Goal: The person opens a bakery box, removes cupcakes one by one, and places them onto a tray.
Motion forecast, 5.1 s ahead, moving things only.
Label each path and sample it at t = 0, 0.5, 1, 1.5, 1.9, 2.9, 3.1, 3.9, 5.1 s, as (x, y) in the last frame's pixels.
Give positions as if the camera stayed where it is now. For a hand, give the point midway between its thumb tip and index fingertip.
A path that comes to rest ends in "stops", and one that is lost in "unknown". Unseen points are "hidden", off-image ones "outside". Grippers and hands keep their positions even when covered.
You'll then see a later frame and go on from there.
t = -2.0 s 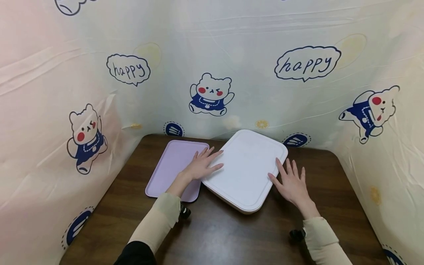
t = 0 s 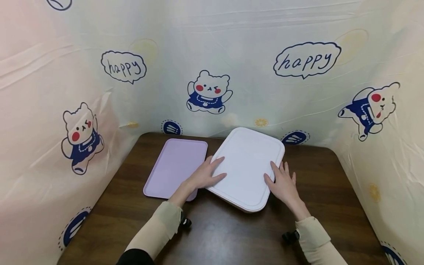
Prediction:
white box lid: (244, 169) (245, 168) (245, 168) (243, 169) (243, 168) (242, 166) (242, 166) (243, 166) (257, 169)
yellow bakery box: (233, 205) (234, 205) (235, 206) (237, 207) (238, 207) (240, 204) (240, 205) (241, 165) (241, 165)
left hand: (219, 166) (219, 169) (218, 168) (216, 174) (216, 175) (216, 176) (216, 176) (217, 177) (230, 187)
right hand: (263, 168) (262, 166) (263, 165) (260, 166) (259, 163) (257, 160) (257, 160) (257, 162) (270, 167)

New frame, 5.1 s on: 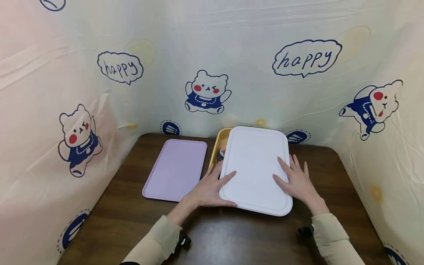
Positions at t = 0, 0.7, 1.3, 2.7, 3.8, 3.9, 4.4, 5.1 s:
white box lid: (256, 169) (270, 172) (291, 180) (307, 200) (305, 190) (304, 188) (303, 183) (304, 183)
left hand: (229, 188) (241, 195) (262, 200) (301, 230) (295, 220) (293, 216) (292, 210) (285, 237)
right hand: (270, 167) (283, 170) (305, 178) (319, 190) (319, 184) (319, 182) unknown

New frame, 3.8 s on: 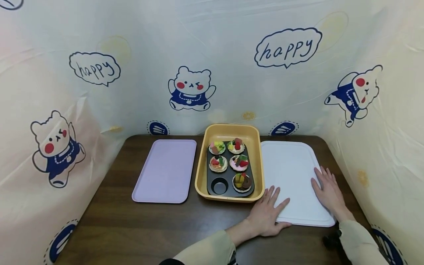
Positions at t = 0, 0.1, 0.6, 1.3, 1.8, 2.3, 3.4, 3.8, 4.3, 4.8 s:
cupcake with yellow, green and pink topping: (217, 148) (217, 148) (217, 148) (217, 148) (217, 148) (217, 148) (219, 147) (219, 147) (221, 147) (220, 140)
left hand: (285, 212) (284, 209) (282, 203) (276, 230) (255, 212) (222, 161) (217, 144) (214, 148) (216, 147) (215, 140)

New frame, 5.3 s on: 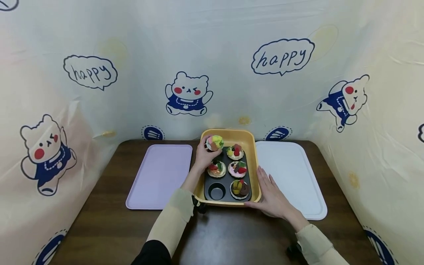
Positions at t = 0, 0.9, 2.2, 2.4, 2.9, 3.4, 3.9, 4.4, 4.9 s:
cupcake with yellow, green and pink topping: (214, 144) (181, 143) (179, 149) stops
left hand: (210, 142) (178, 143) (174, 149) (175, 149) (175, 150) (174, 150) (172, 151) (177, 151) (193, 156)

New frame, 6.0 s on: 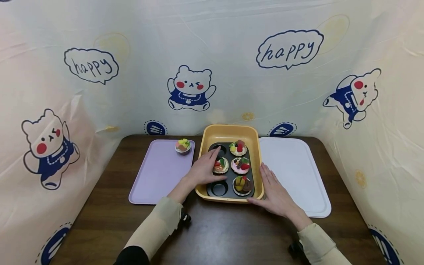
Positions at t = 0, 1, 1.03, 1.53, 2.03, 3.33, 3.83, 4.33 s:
cream cupcake with red fruit and dark berry: (221, 165) (220, 164) (220, 165) (219, 163) (217, 160) (205, 151) (191, 146) (178, 144)
left hand: (217, 162) (215, 164) (215, 164) (215, 163) (213, 160) (201, 150) (188, 146) (174, 143)

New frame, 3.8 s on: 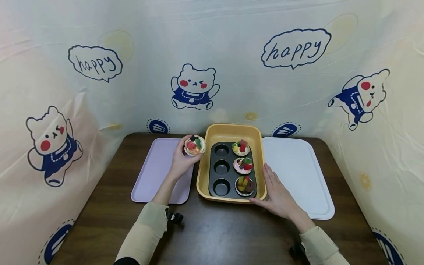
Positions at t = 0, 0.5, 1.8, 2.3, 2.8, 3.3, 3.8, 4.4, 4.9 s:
cream cupcake with red fruit and dark berry: (194, 146) (181, 143) (160, 145) (161, 147) (163, 147) stops
left hand: (191, 145) (177, 142) (154, 144) (156, 146) (157, 145) (157, 146) (158, 139) (182, 133) (211, 141)

